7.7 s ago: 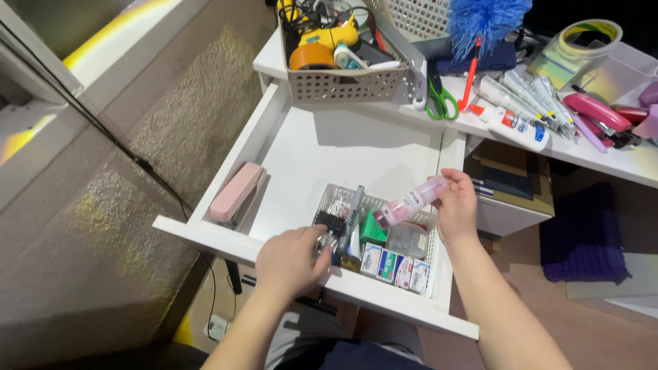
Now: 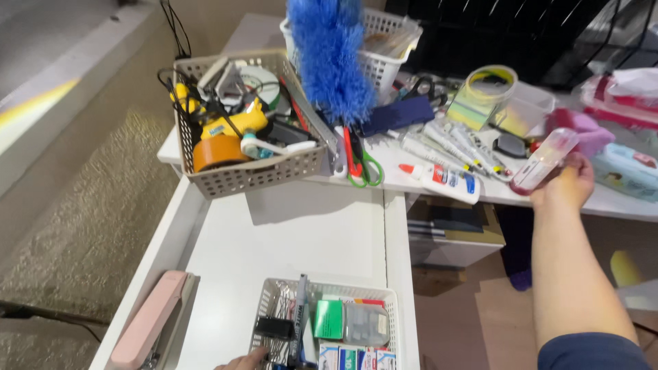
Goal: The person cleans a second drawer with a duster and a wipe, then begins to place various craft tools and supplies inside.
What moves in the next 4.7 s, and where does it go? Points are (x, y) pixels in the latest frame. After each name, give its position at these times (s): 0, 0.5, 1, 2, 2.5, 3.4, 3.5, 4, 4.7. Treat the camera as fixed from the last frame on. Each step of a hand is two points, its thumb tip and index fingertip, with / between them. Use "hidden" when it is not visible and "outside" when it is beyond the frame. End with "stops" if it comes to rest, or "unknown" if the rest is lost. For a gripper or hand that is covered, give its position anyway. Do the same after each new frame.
translucent pink bottle: (545, 160) (567, 172) (508, 153) stops
hot pink stapler: hidden hidden (555, 153) (286, 298) (229, 290) (213, 317) (217, 313) (204, 324) (210, 299)
left hand: (287, 367)/(274, 344) outside/(268, 355) outside/(274, 347) outside/(232, 360) (170, 363)/(164, 341) outside/(119, 325) outside/(130, 322) (164, 358)/(164, 333) (145, 361)/(153, 340)
right hand: (577, 159)/(580, 161) outside (574, 170)/(567, 177) (285, 310)/(272, 299) (210, 328)/(201, 309) (203, 369)/(188, 351) (204, 369)/(189, 350) outside/(185, 335) outside

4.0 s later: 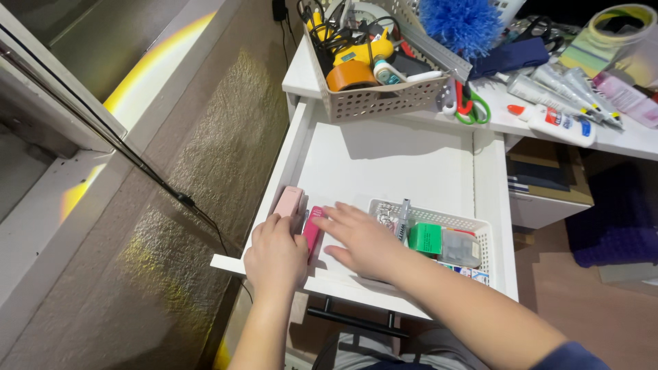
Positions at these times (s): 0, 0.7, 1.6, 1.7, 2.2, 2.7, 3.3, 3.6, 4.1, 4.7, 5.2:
hot pink stapler: (311, 232) (317, 213) (317, 213) (317, 213) (317, 213) (317, 213) (317, 213) (317, 213) (317, 213) (320, 216) (321, 205)
small grey stapler: (341, 10) (341, 10) (341, 10) (341, 10) (341, 10) (341, 10) (341, 10) (331, 13) outside (465, 214) (414, 238)
left hand: (299, 243)/(292, 228) (294, 238)/(292, 228) (325, 214)/(311, 195) (328, 210)/(312, 194) (323, 239)/(302, 238) (317, 250)/(301, 230) (314, 236)/(299, 219) (313, 229)/(307, 225) (309, 226)/(297, 207) (334, 251)/(330, 249) (420, 235)/(414, 222)
right hand: (329, 254)/(317, 226) (474, 319)/(487, 332) (465, 271)/(477, 274) (465, 277)/(475, 275) (475, 337)/(491, 340) (493, 101)/(490, 98) (395, 10)/(389, 2) (335, 31)/(331, 22) outside (481, 219)/(477, 186) (427, 248)/(413, 224)

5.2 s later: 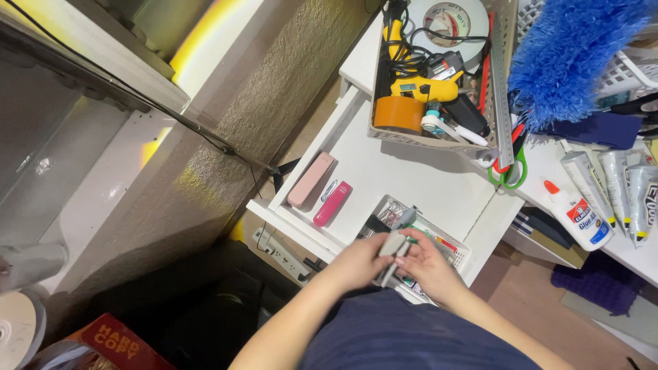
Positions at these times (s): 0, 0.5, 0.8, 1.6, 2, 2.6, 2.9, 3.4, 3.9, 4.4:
hot pink stapler: (332, 203) (341, 194) (346, 190) (335, 199) (341, 199) (352, 198) (352, 198) (350, 192) (347, 187) (334, 198)
small grey stapler: (391, 257) (333, 184) (330, 185) (322, 190) stops
left hand: (392, 264)/(396, 247) (334, 204)/(344, 187) (330, 204)/(338, 182) (350, 238)/(346, 213) (358, 195)/(349, 197) (326, 199)/(334, 184) (336, 199)/(337, 188) (356, 213)/(362, 192) (345, 231)/(349, 211) (351, 243)/(354, 224)
right hand: (398, 264)/(400, 239) (422, 273)/(416, 261) (428, 277)/(423, 267) (422, 272)/(418, 263) (425, 275)/(422, 266) (410, 273)/(402, 262) (413, 275)/(408, 264) (415, 276)/(409, 265) (414, 276)/(409, 267) (425, 266)/(419, 257)

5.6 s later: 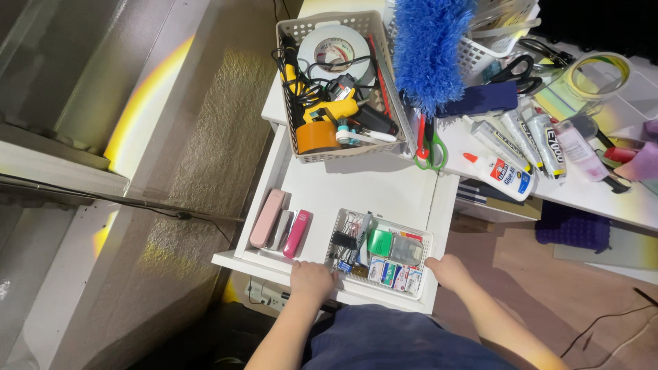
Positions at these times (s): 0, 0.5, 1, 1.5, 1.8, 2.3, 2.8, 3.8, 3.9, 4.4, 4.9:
beige perforated basket: (339, 87) (339, 87) (339, 87) (320, 72) (313, 66) (315, 75) stops
black glue gun: (364, 111) (364, 111) (364, 111) (364, 111) (364, 111) (364, 111) (364, 111) (364, 111) (364, 111) (331, 83) (352, 65)
left hand: (338, 278)/(321, 282) (327, 291)/(317, 297) (321, 165)/(327, 171) (280, 130)/(295, 138) (280, 130)/(259, 119) (309, 129)/(309, 118) (309, 134)/(309, 118) (352, 257)/(357, 250) (350, 274)/(353, 268) (354, 291)/(358, 282) (344, 284)/(349, 274)
right hand: (425, 269)/(439, 274) (426, 280)/(430, 293) (425, 277)/(422, 282) (425, 278)/(426, 285) (428, 279)/(429, 281) (427, 280)/(426, 279) (423, 277)/(422, 280) (339, 119)/(339, 107) (325, 111)/(331, 73) (324, 117)/(326, 56) (345, 104)/(374, 50)

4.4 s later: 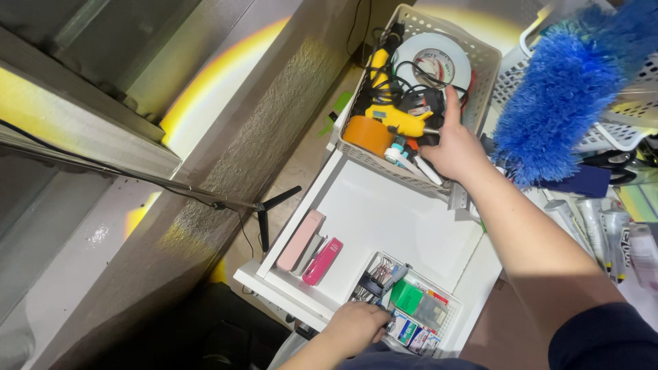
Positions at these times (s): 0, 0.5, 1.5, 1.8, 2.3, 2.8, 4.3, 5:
black glue gun: (428, 113) (457, 100) (528, 26) (459, 57) (450, 75) stops
yellow glue gun: (397, 120) (397, 120) (397, 120) (397, 120) (409, 119) (466, 64) stops
white and teal stapler: (406, 162) (406, 162) (406, 162) (406, 162) (406, 162) (406, 162) (381, 259) (337, 277)
left hand: (382, 336)/(388, 326) (376, 328)/(383, 318) (357, 219)/(365, 207) (328, 267)/(330, 249) (324, 284)/(323, 267) (325, 282)/(322, 269) (287, 269)/(288, 261) (290, 270)/(290, 265)
right hand: (423, 156)/(448, 90) (448, 147)/(505, 100) (518, 91)/(598, 33) (474, 83)/(510, 43) (426, 126)/(423, 120) (497, 68)/(493, 70) (378, 261)/(395, 206) (335, 254)/(363, 251)

